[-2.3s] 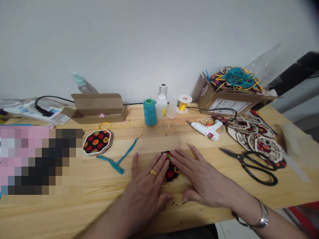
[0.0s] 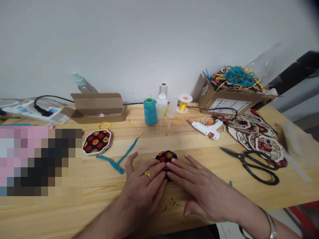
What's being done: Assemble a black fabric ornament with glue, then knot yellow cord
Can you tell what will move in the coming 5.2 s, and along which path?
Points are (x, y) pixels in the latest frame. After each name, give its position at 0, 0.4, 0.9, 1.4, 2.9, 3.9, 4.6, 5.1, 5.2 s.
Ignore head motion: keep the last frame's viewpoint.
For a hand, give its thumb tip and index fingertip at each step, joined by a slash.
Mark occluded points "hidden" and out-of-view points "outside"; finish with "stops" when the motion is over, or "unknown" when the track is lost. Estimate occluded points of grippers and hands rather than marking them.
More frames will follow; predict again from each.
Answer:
black patterned fabric ornament: (166, 163) (166, 163) (166, 163) (167, 167) (162, 151) (163, 157) (166, 168) (165, 165) (162, 162)
left hand: (164, 178)/(171, 174) (162, 177)/(168, 174) (159, 176)/(166, 171) (166, 185)/(157, 150) (164, 148)/(167, 141) (164, 148)/(168, 145) (167, 157)/(163, 136) (163, 160)/(170, 153) (161, 157)/(167, 148)
right hand: (184, 213)/(169, 173) (182, 211)/(168, 169) (170, 205)/(160, 160) (174, 185)/(169, 146) (167, 145)/(170, 147) (169, 145)/(171, 149) (169, 152)/(172, 157) (201, 145)/(196, 141) (225, 148)/(219, 146)

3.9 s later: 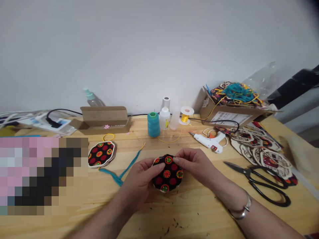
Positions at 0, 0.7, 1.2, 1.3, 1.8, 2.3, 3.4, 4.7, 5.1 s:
black patterned fabric ornament: (167, 173) (169, 185) (168, 182) (166, 178) (163, 172) (162, 170) (156, 163) stops
black scissors: (256, 179) (256, 179) (256, 179) (254, 178) (251, 176) (224, 177) (185, 161) (186, 159) (186, 159)
left hand: (167, 164)/(172, 159) (170, 173)/(166, 149) (166, 176)/(173, 168) (164, 172)/(170, 162) (164, 167)/(164, 153) (163, 166)/(163, 153) (159, 159)/(154, 144) stops
right hand: (172, 160)/(174, 163) (172, 167)/(175, 172) (204, 160)/(199, 155) (229, 164)/(223, 160) (270, 183)/(256, 176) (224, 182)/(220, 168) (186, 167)/(191, 159) (188, 164)/(192, 159) (187, 163)/(192, 159)

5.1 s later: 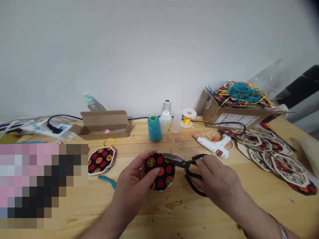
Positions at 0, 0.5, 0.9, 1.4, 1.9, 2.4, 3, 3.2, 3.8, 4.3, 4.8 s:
left hand: (160, 168)/(156, 151) (160, 168)/(162, 159) (160, 167)/(161, 159) (161, 169)/(162, 163) stops

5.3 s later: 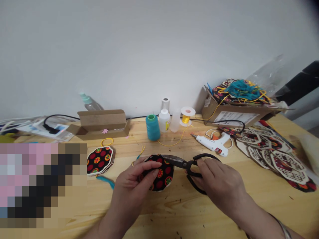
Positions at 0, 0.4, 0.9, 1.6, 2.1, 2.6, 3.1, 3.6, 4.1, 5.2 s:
black patterned fabric ornament: (159, 173) (160, 173) (160, 173) (160, 173) (160, 173) (160, 173) (160, 172) (160, 174) (164, 179) (163, 179)
black scissors: (190, 168) (190, 169) (191, 170) (190, 169) (190, 169) (190, 169) (190, 169) (220, 176) (258, 184) (258, 184)
left hand: (158, 170)/(161, 164) (158, 170)/(160, 165) (159, 169)/(161, 164) (160, 169)/(161, 165) (160, 170)/(163, 166) (160, 171)/(163, 167) (159, 169)/(162, 166) (159, 170)/(158, 166) (164, 174)/(163, 172) (162, 170)/(158, 155)
right hand: (195, 169)/(197, 163) (196, 169)/(197, 166) (188, 176)/(196, 166) (190, 171)/(196, 166) (190, 172)/(196, 166) (192, 171)/(196, 166) (189, 170)/(196, 171) unknown

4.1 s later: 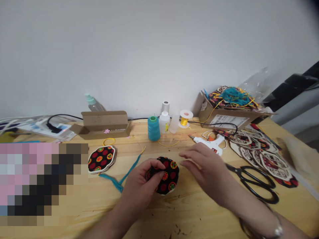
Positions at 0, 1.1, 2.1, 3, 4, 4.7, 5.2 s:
black patterned fabric ornament: (165, 175) (164, 175) (173, 180) (171, 170) (168, 166) stops
left hand: (165, 171)/(164, 169) (163, 167)/(159, 153) (170, 172)/(173, 162) (167, 165)/(169, 160) (170, 170)/(168, 168) stops
right hand: (187, 160)/(182, 157) (184, 180)/(180, 182) (175, 162)/(174, 165) (174, 164)/(176, 168) (173, 170)/(174, 173) (173, 173)/(176, 173) (174, 163)/(179, 172)

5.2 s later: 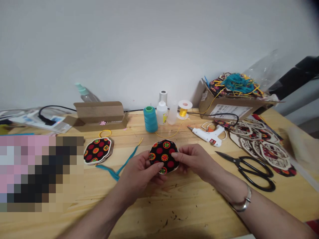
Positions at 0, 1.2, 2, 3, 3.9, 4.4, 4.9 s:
black patterned fabric ornament: (164, 157) (172, 167) (172, 166) (165, 158) (167, 157) (169, 176) (168, 181)
left hand: (166, 163)/(165, 157) (171, 173)/(171, 167) (162, 158)/(167, 163) (160, 157)/(162, 157) (167, 165)/(169, 160) (167, 161)/(169, 163) (165, 162)/(166, 168)
right hand: (170, 154)/(176, 163) (175, 149)/(176, 159) (175, 149)/(176, 158) (174, 148)/(176, 164) (171, 153)/(174, 162) (170, 159)/(177, 167) (167, 164)/(175, 171)

